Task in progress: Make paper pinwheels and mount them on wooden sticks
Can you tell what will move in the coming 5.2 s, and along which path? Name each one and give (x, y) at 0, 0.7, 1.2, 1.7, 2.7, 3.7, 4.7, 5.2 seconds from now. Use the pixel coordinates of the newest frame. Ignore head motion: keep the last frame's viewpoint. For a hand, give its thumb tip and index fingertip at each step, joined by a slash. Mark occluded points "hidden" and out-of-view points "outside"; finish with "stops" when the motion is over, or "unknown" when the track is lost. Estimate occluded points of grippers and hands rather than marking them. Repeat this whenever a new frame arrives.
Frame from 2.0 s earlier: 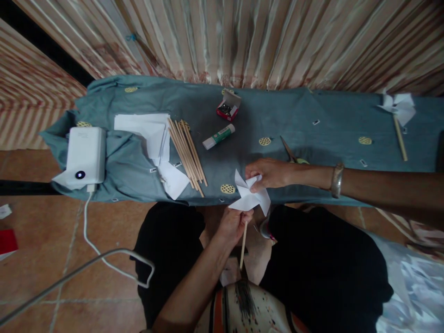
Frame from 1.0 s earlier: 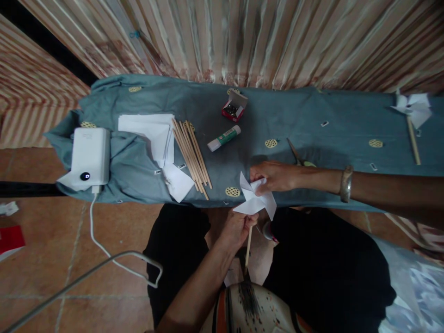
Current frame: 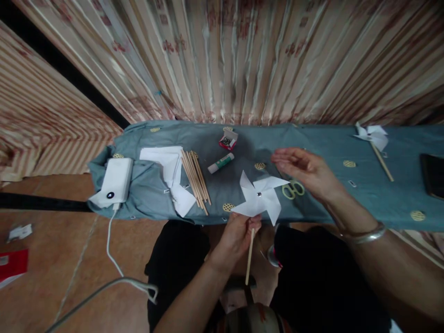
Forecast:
white paper pinwheel on wooden stick: (258, 198) (245, 158) (258, 152) (261, 150) (265, 153) stops
left hand: (262, 210)/(252, 206) (249, 168)/(245, 166) (256, 166)/(256, 169) (262, 176)/(256, 176) (265, 180)/(259, 179) stops
right hand: (276, 166)/(275, 157) (251, 192)/(249, 200) (251, 188)/(252, 193) (255, 186)/(255, 192) (279, 165)/(276, 167) (296, 158)/(293, 160) (276, 167)/(274, 174) (273, 170)/(271, 178)

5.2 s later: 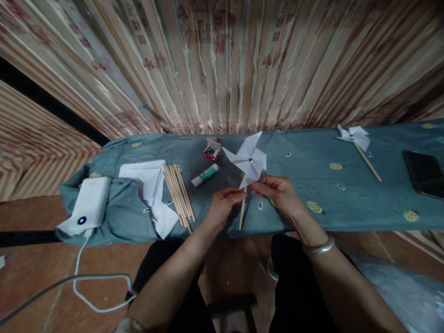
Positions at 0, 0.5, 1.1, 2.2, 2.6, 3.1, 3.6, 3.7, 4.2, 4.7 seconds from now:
right hand: (254, 183)/(255, 190) (274, 167)/(273, 168) (268, 176)/(267, 177) (251, 186)/(251, 190) (284, 164)/(282, 166) (272, 170)/(273, 173) (267, 176)/(267, 178) (266, 177)/(265, 180) (258, 181)/(257, 185) (271, 173)/(270, 179)

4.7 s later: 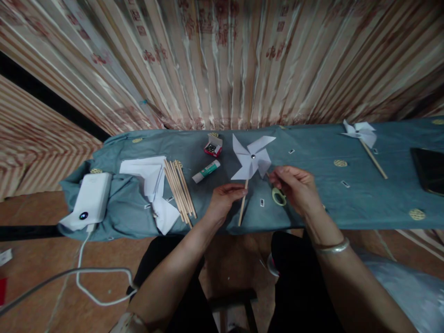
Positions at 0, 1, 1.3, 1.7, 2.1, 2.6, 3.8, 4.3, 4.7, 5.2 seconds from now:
right hand: (274, 169)/(272, 176) (267, 176)/(266, 177) (262, 177)/(261, 180) (255, 181)/(252, 187) (296, 162)/(291, 169) (273, 171)/(273, 176) (255, 181)/(257, 187) (249, 184)/(255, 194) (283, 162)/(281, 170) (276, 166)/(277, 168)

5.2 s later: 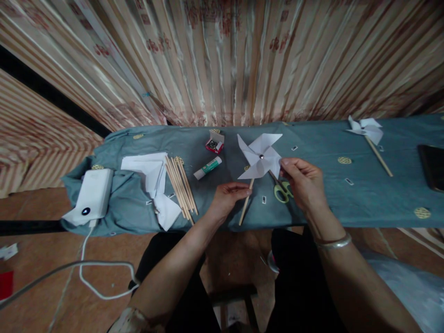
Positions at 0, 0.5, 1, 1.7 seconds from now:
white paper pinwheel on wooden stick: (260, 159) (256, 157) (254, 155) (244, 147)
left hand: (255, 192)/(251, 189) (254, 189)/(249, 186) (253, 187)/(249, 185) (248, 180)/(244, 178)
right hand: (279, 162)/(279, 164) (274, 165)/(275, 168) (266, 170)/(266, 174) (246, 193)/(249, 195)

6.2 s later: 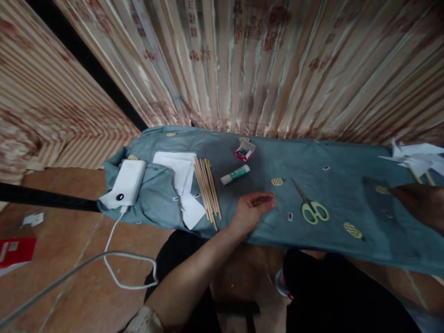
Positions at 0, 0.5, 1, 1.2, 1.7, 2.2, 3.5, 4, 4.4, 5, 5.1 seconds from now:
white folded paper triangle: hidden hidden (177, 166) (177, 166) (177, 166) (177, 170) (178, 169) (176, 168) (197, 170) (271, 213) (272, 212)

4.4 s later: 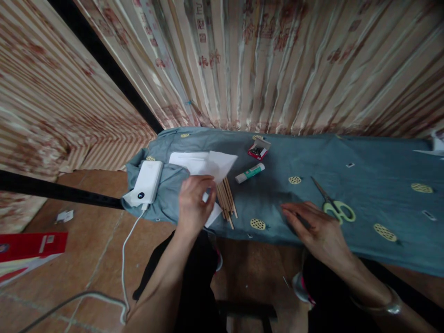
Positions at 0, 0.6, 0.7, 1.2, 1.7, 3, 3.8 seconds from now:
white folded paper triangle: (219, 166) (294, 210) (294, 210) (288, 206) (286, 206) (291, 214) (299, 215)
left hand: (214, 187)/(218, 188) (286, 224)/(285, 211) (277, 217)/(277, 205) (284, 232)/(291, 222) (281, 237)/(288, 224) (268, 228)/(267, 219) (270, 215)/(279, 197)
right hand: (286, 214)/(279, 207) (295, 226)/(288, 223) (296, 221)/(290, 219) (292, 213)/(293, 215) (291, 212)/(293, 214) (304, 228)/(300, 219) (308, 217)/(299, 216)

